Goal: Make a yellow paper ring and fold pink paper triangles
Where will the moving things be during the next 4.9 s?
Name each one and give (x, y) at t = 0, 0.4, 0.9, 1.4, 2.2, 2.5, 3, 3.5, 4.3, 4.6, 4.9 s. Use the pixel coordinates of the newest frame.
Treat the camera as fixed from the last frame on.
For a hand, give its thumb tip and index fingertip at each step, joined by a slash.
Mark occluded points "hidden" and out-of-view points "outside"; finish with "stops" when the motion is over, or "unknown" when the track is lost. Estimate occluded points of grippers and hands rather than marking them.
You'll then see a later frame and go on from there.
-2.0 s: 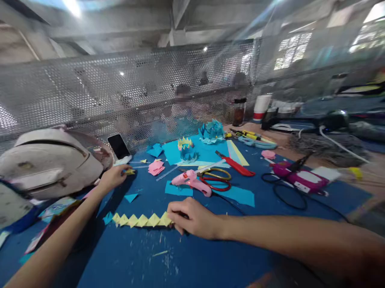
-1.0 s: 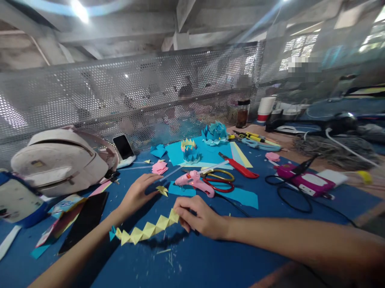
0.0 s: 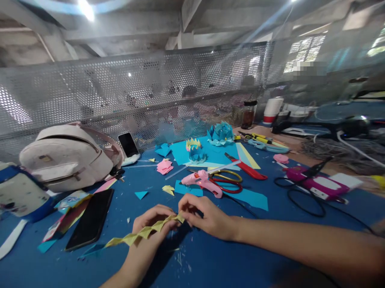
yellow zigzag paper strip with blue tip: (143, 233) (142, 231) (135, 223) (135, 221) (138, 227) (138, 227) (137, 226) (135, 225) (137, 231) stops
pink hot glue gun: (202, 181) (202, 181) (200, 179) (201, 166) (197, 184) (197, 183) (197, 181) (197, 181) (203, 160) (199, 172) (199, 170)
left hand: (176, 218)/(175, 219) (173, 216)/(170, 219) (164, 208)/(161, 208) (163, 205)/(159, 207) (163, 214)/(163, 216) (164, 213)/(163, 216) (162, 212)/(161, 215) (159, 210)/(159, 212) (163, 214)/(163, 216) (166, 215)/(165, 219) (167, 214)/(165, 219)
right hand: (180, 215)/(182, 215) (194, 206)/(198, 212) (205, 195)/(202, 182) (202, 172)/(204, 184) (202, 193)/(205, 200) (202, 191)/(209, 200) (203, 187)/(213, 197) (202, 188)/(208, 197) (202, 165)/(201, 173) (200, 177)/(200, 177) (202, 175)/(207, 178)

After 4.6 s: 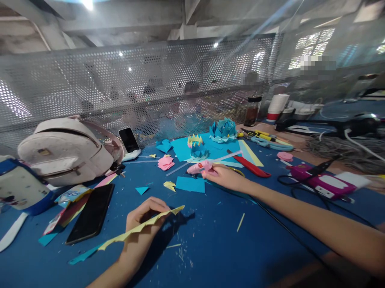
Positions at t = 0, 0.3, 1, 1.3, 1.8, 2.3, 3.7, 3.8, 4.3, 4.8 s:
yellow zigzag paper strip with blue tip: (141, 227) (140, 229) (141, 239) (141, 237) (141, 232) (150, 230) (140, 212) (140, 213) (140, 208) (143, 203)
folded yellow paper triangle: (170, 187) (170, 187) (170, 187) (170, 188) (178, 196) (186, 204) (180, 201) (180, 201) (180, 204) (180, 206)
left hand: (168, 211)/(167, 215) (169, 210)/(167, 215) (175, 221)/(174, 227) (174, 222)/(174, 227) (172, 214)/(172, 219) (177, 219)/(176, 225) (166, 203)/(164, 208) (166, 203)/(164, 209) (167, 203)/(160, 212) (169, 204)/(163, 208)
right hand: (202, 174)/(202, 173) (204, 171)/(209, 174) (176, 190)/(169, 182) (165, 190)/(165, 181) (177, 201)/(181, 200) (184, 211)/(188, 205) (183, 199)/(185, 200) (183, 199)/(185, 200) (182, 204)/(186, 204) (181, 206)/(185, 205)

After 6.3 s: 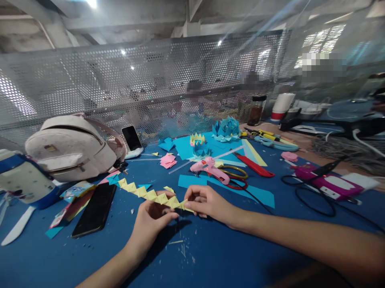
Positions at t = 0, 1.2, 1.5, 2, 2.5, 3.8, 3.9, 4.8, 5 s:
yellow zigzag paper strip with blue tip: (151, 196) (153, 196) (155, 193) (151, 193) (149, 197) (182, 257) (181, 258) (182, 261) (182, 261)
folded yellow paper triangle: (183, 206) (184, 209) (184, 212) stops
left hand: (179, 213)/(173, 197) (181, 212)/(176, 199) (179, 208)/(170, 211) (181, 208)/(171, 210) (179, 208)/(176, 213) (178, 233)/(183, 234) (177, 233)/(184, 233) (172, 228)/(188, 230) (171, 228)/(187, 230)
right hand: (181, 204)/(187, 203) (182, 210)/(188, 208) (181, 212)/(188, 210) (180, 214)/(188, 214) (183, 212)/(186, 211) (188, 221)/(188, 223) (187, 221)/(187, 223) (184, 219)/(184, 221) (184, 219)/(184, 221)

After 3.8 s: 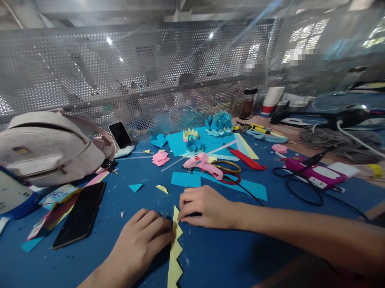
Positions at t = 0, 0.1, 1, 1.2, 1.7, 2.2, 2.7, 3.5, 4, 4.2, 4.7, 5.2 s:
yellow zigzag paper strip with blue tip: (175, 260) (175, 261) (175, 264) (175, 264) (175, 265) (175, 266) (174, 267) (175, 268) (174, 267) (174, 267) (175, 267) (177, 272)
folded yellow paper triangle: (176, 214) (176, 214) (175, 213) (176, 212) (176, 213) (175, 213) (175, 213) (175, 213) (175, 214) (176, 214) (176, 214) (176, 223)
left hand: (171, 235)/(176, 235) (170, 235)/(177, 234) (164, 231)/(181, 230) (164, 230)/(180, 230) (164, 231)/(181, 230) (162, 229)/(179, 231) (163, 231)/(178, 232) (163, 230)/(182, 229) (162, 230)/(183, 230) (161, 229)/(183, 229) (165, 231)/(179, 231) (173, 246)/(185, 244)
right hand: (181, 221)/(181, 222) (180, 221)/(181, 222) (178, 219)/(178, 220) (177, 219)/(178, 221) (179, 219)/(179, 223) (181, 220)/(179, 223) (182, 221)/(179, 223) (180, 220)/(177, 223) (182, 224)/(179, 227) (184, 225)/(179, 229) (184, 225)/(181, 230) (183, 218)/(171, 218)

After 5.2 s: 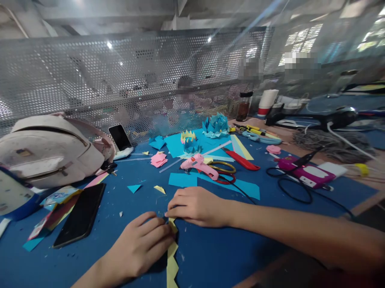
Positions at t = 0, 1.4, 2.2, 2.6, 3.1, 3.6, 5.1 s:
yellow zigzag paper strip with blue tip: (172, 266) (133, 196) (130, 194) (139, 200) (146, 195) (145, 220) (131, 220)
folded yellow paper triangle: (172, 221) (171, 196) (165, 192) (177, 202) (180, 189) (179, 192) (170, 212)
left hand: (169, 241)/(181, 240) (144, 197)/(144, 204) (140, 196)/(140, 202) (147, 201)/(150, 202) (120, 187)/(134, 181) (125, 186)/(131, 196) (166, 216)/(163, 218)
right hand: (179, 216)/(168, 216) (176, 191)/(192, 207) (181, 215)/(164, 207) (176, 208)/(173, 199) (179, 192)/(180, 192) (178, 195)/(178, 198) (172, 210)/(173, 212)

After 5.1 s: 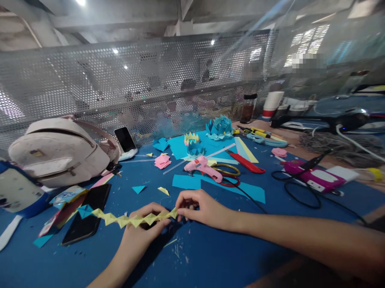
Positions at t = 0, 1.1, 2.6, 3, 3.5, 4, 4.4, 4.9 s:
yellow zigzag paper strip with blue tip: (135, 221) (125, 216) (118, 232) (115, 229) (116, 227) (117, 232) (127, 236) (133, 242)
pink hot glue gun: (202, 166) (198, 158) (194, 184) (195, 182) (196, 173) (199, 164) (198, 165) (201, 168)
folded yellow paper triangle: (174, 214) (164, 205) (164, 212) (162, 208) (162, 208) (166, 215) (175, 232) (180, 244)
left hand: (170, 218)/(167, 219) (156, 204)/(154, 207) (152, 213)/(155, 214) (149, 209)/(151, 211) (150, 208)/(151, 210) (154, 212)/(156, 216) (163, 225)/(164, 230) (170, 235)/(172, 240)
right hand: (175, 212)/(176, 214) (198, 165)/(200, 167) (198, 193)/(204, 198) (198, 191)/(204, 194) (198, 183)/(201, 189) (199, 170)/(202, 171) (202, 171)/(202, 167) (169, 201)/(169, 190)

